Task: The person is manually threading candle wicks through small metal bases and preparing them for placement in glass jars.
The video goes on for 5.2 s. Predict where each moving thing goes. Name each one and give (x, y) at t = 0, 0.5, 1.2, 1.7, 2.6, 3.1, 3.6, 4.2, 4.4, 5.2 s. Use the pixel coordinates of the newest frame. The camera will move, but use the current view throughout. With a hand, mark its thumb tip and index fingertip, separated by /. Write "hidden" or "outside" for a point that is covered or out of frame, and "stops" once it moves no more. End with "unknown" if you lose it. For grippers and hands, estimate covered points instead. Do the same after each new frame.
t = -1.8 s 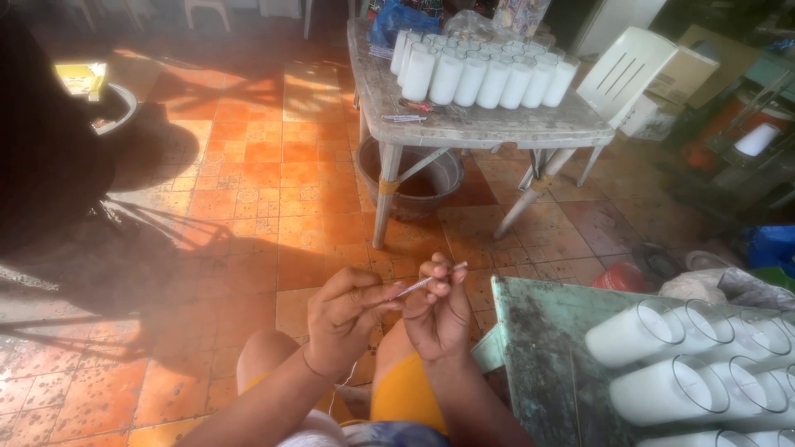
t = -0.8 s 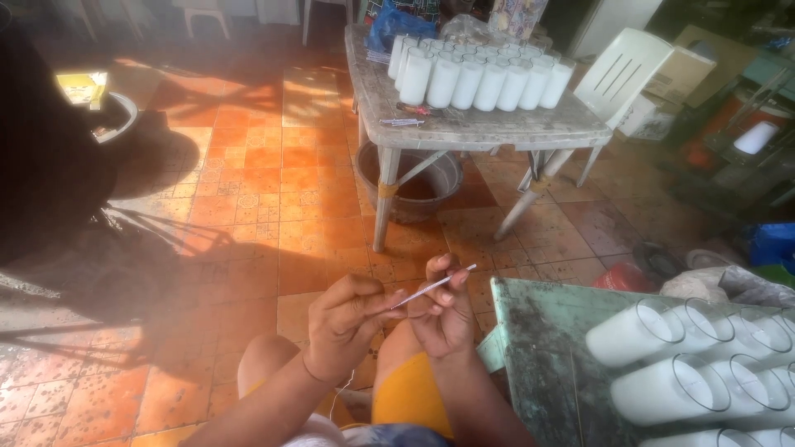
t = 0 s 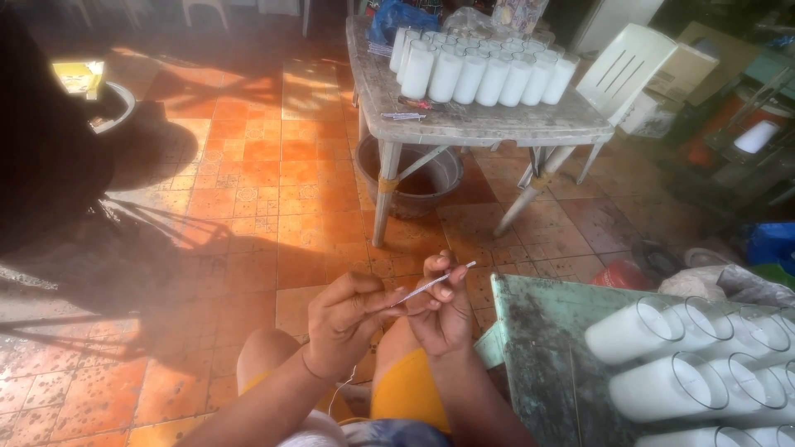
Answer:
right hand: (463, 272)/(446, 257) (460, 274)/(453, 274) (462, 273)/(450, 263) (462, 272)/(456, 263) (468, 276)/(452, 258) (467, 274)/(451, 259) (468, 274)/(455, 269) (464, 274)/(459, 267) (471, 275)/(454, 256) (452, 277)/(454, 240)

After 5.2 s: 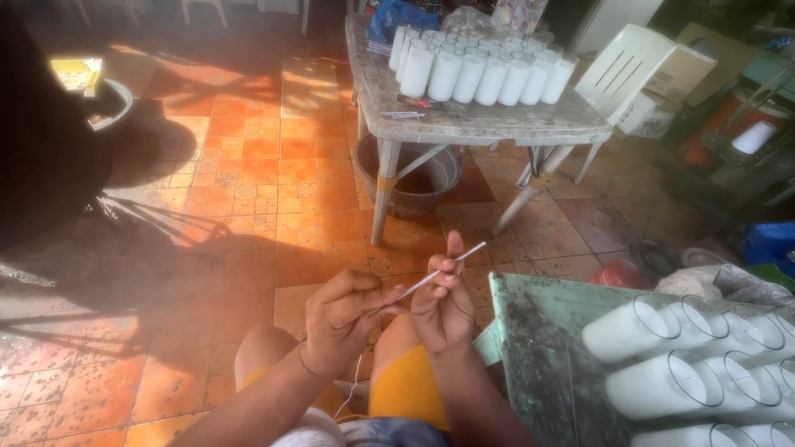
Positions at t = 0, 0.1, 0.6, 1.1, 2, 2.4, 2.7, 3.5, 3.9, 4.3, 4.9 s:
right hand: (452, 273)/(453, 237) (461, 271)/(458, 255) (459, 267)/(447, 233) (471, 269)/(453, 253) (466, 268)/(462, 259) (462, 269)/(453, 247) (466, 271)/(458, 264) (469, 266)/(456, 254) (464, 262)/(458, 254) (463, 265)/(450, 247) (466, 265)/(449, 252)

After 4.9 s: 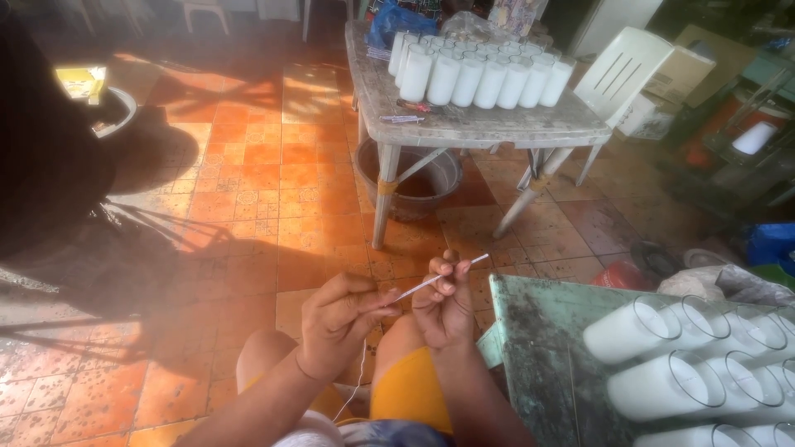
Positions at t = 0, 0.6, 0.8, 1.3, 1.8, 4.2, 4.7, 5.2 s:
white thread-wrapped wick: (440, 277) (437, 277) (440, 273) (384, 245) (382, 241) hidden hidden hidden
left hand: (394, 311)/(395, 295) (393, 310)/(393, 294) (390, 311)/(392, 292) (320, 267)/(328, 269) (320, 250)/(329, 243) unknown
right hand: (467, 267)/(449, 254) (460, 268)/(446, 257) (459, 267)/(452, 256) (379, 389)/(353, 387) unknown

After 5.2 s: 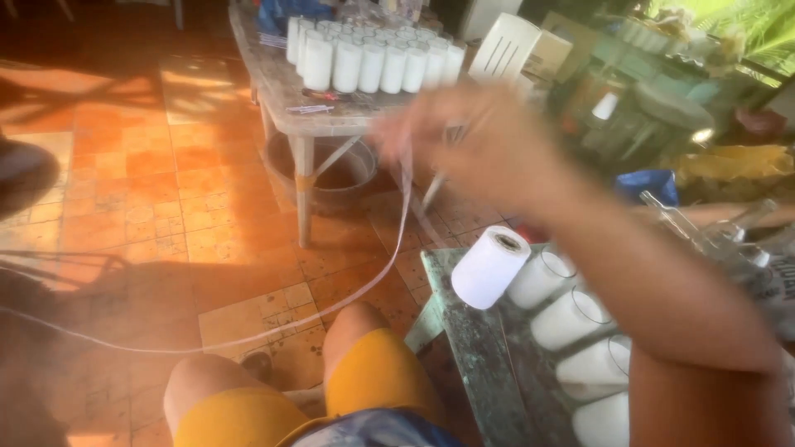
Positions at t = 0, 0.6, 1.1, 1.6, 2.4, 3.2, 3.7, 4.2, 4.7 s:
white thread-wrapped wick: hidden (342, 272) (345, 264) (361, 280) (385, 320) (358, 334) (373, 324) (396, 316) (399, 304)
right hand: (407, 132)/(396, 145) (336, 285)/(334, 266) (365, 273)/(347, 273) (366, 284)/(361, 277) (386, 291)/(384, 292) (391, 281)/(383, 287) (400, 280)/(385, 283) (397, 291)/(398, 272) (396, 274)/(398, 271)

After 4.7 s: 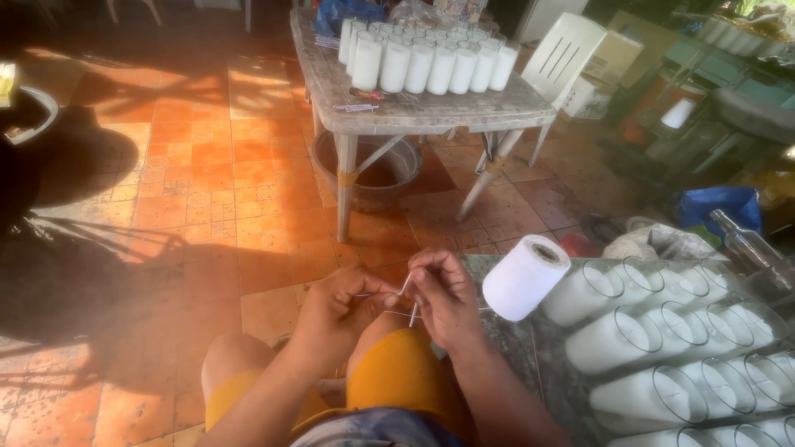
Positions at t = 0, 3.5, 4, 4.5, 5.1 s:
blue-handled utility knife: hidden outside hidden hidden (481, 260)
right hand: (416, 272)/(417, 270) (459, 301)/(460, 252) outside outside (479, 270)/(494, 213)

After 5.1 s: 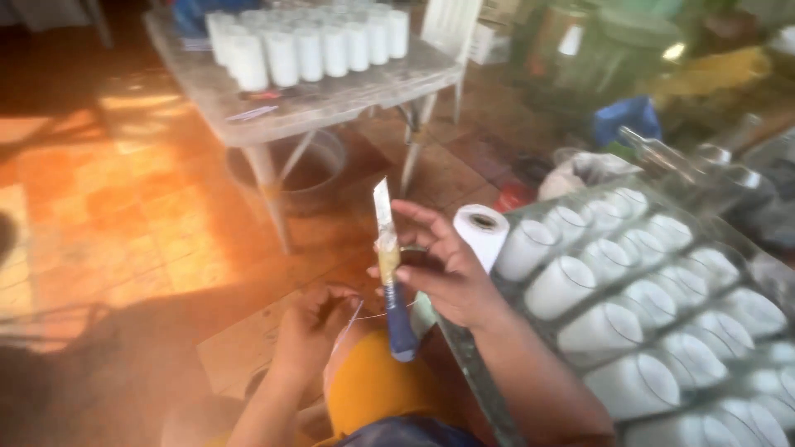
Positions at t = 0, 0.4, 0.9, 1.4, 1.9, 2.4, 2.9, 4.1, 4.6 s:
white thread-wrapped wick: (350, 323) (364, 323) (359, 344) (341, 313) (393, 308) (508, 315) stops
blue-handled utility knife: (390, 271) (331, 265) (295, 269) (298, 280) (350, 281) (378, 264) (392, 287) (428, 330) (427, 328)
left hand: (351, 298)/(360, 301) (343, 294)/(350, 309) (305, 293)/(331, 313) (304, 306)/(331, 328) (356, 308)/(368, 329) (383, 284)/(379, 298) (384, 317)/(381, 319) (401, 361)/(413, 338) (400, 361)/(414, 337)
right hand: (399, 273)/(400, 206) (345, 269)/(349, 215) (340, 323)/(332, 308) (350, 313)/(339, 311) (402, 306)/(396, 303) (457, 323)/(450, 325) (454, 326)/(448, 328) (454, 323)/(447, 327) (454, 319)/(446, 325)

